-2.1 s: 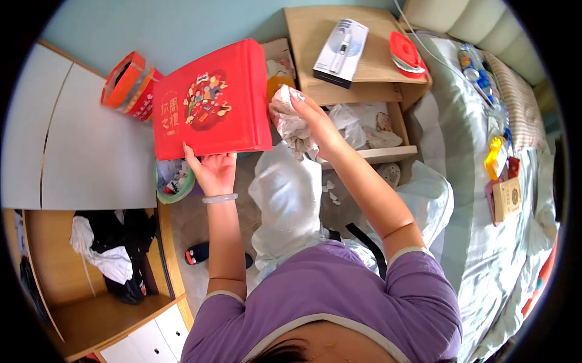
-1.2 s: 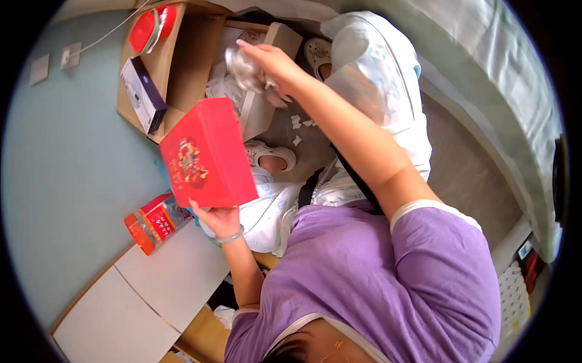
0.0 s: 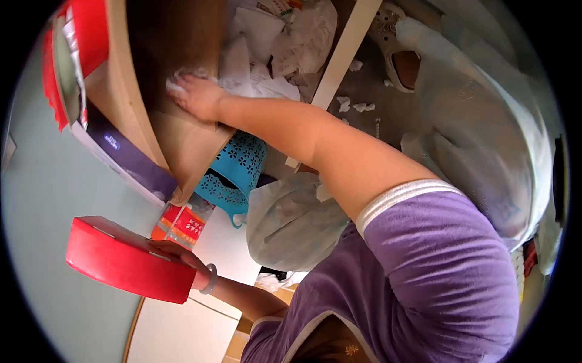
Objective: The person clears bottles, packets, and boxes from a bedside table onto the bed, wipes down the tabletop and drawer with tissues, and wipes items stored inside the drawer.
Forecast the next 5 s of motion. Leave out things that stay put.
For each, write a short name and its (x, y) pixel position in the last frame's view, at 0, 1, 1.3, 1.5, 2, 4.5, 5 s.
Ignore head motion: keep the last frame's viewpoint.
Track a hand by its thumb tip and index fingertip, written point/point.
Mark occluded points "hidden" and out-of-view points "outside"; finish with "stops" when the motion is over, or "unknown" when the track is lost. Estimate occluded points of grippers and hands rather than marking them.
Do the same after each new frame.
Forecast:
red illustrated gift box: (130, 260) (130, 244) (144, 252) (149, 259) (147, 235) (145, 237) (138, 225)
left hand: (155, 267)/(148, 244) (146, 251)/(137, 225) (155, 255)/(141, 234) (161, 257)/(147, 237) (163, 254)/(148, 239) (161, 244)/(153, 239) (158, 255)/(151, 238)
right hand: (180, 103)/(170, 90) (149, 12)/outside outside outside (190, 73)/(174, 69) unknown

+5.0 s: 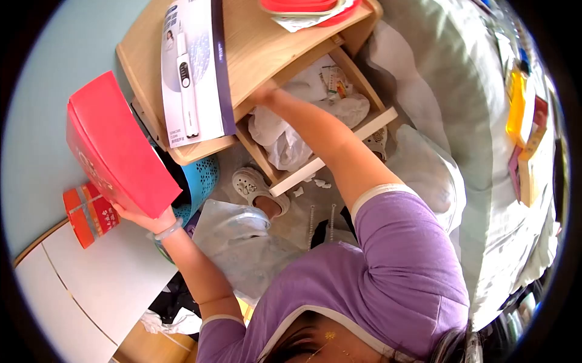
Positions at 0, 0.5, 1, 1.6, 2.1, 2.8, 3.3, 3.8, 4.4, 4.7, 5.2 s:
red illustrated gift box: (118, 147) (123, 142) (118, 143) (112, 147) (119, 180) (350, 240) (349, 188) (336, 109) (280, 64) (285, 61) (293, 55)
crumpled white tissue: hidden hidden (319, 51) (252, 100) (293, 152) (339, 203) (367, 235) (365, 155) (303, 55) (306, 53) (370, 65)
left hand: (117, 194)/(115, 174) (117, 205)/(123, 175) (112, 209)/(116, 177) (110, 211)/(111, 178) (117, 253)/(118, 214) (272, 274)/(292, 244) (293, 200)/(320, 186) (281, 101)/(301, 97) (231, 196)/(241, 172) (242, 187)/(251, 164) (260, 185)/(268, 161)

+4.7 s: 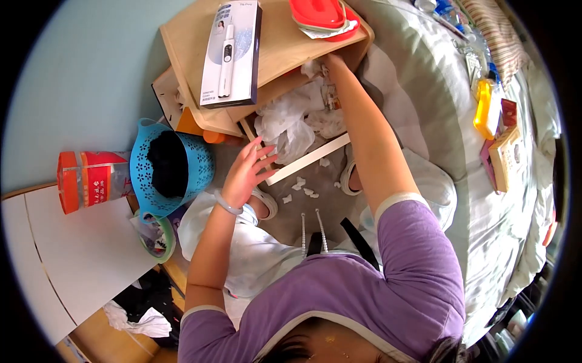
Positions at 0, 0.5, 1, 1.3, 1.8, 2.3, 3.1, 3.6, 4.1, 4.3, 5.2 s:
crumpled white tissue: (313, 69) (362, 71) (349, 49) (353, 51) (363, 80) (352, 164) (276, 111) (262, 129) (256, 119) (265, 129) (270, 117)
electric toothbrush box: (231, 54) (231, 54) (231, 54) (231, 54) (228, 54) (177, 78) (141, 112) (145, 107) (144, 104) (145, 104) (150, 101)
red lidded container with handle: (323, 16) (323, 16) (320, 10) (323, 14) (325, 31) (302, 139) (246, 102) (242, 106) (242, 106) (242, 106) hidden
flat white printed packet: (325, 34) (325, 34) (322, 32) (319, 35) (322, 61) (307, 162) (249, 105) (249, 98) (261, 96) (265, 99) (263, 94)
left hand: (252, 149)/(260, 138) (269, 148)/(275, 137) (230, 121)/(250, 112) (214, 100)/(248, 92) (216, 96)/(238, 92) (172, 127)/(192, 112) (135, 156)/(152, 134) (138, 153)/(157, 131) (137, 151)/(156, 129) (139, 152)/(158, 130) (141, 148)/(162, 127)
right hand: (317, 50)/(317, 53) (367, 41)/(360, 50) (356, 28)/(349, 37) (355, 31)/(348, 40) (364, 55)/(356, 61) (349, 136)/(340, 135) (274, 93)/(273, 96) (256, 109)/(257, 111) (255, 106)/(249, 108) (268, 113)/(261, 116) (262, 98)/(266, 96)

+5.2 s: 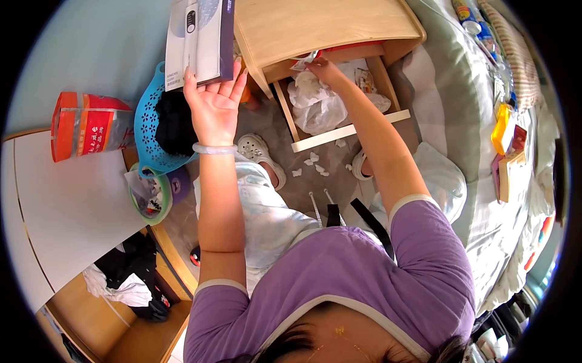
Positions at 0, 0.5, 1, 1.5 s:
crumpled white tissue: (307, 85) (337, 102) (370, 123) (404, 150)
electric toothbrush box: (199, 32) (189, 38) (207, 37) (354, 138)
left hand: (186, 74)/(212, 59) (177, 77)/(203, 57) (189, 76)/(214, 57) (294, 161)/(309, 158)
right hand: (305, 65)/(307, 64) (290, 34)/(290, 37) (294, 36)/(294, 36) (409, 128)/(404, 125)

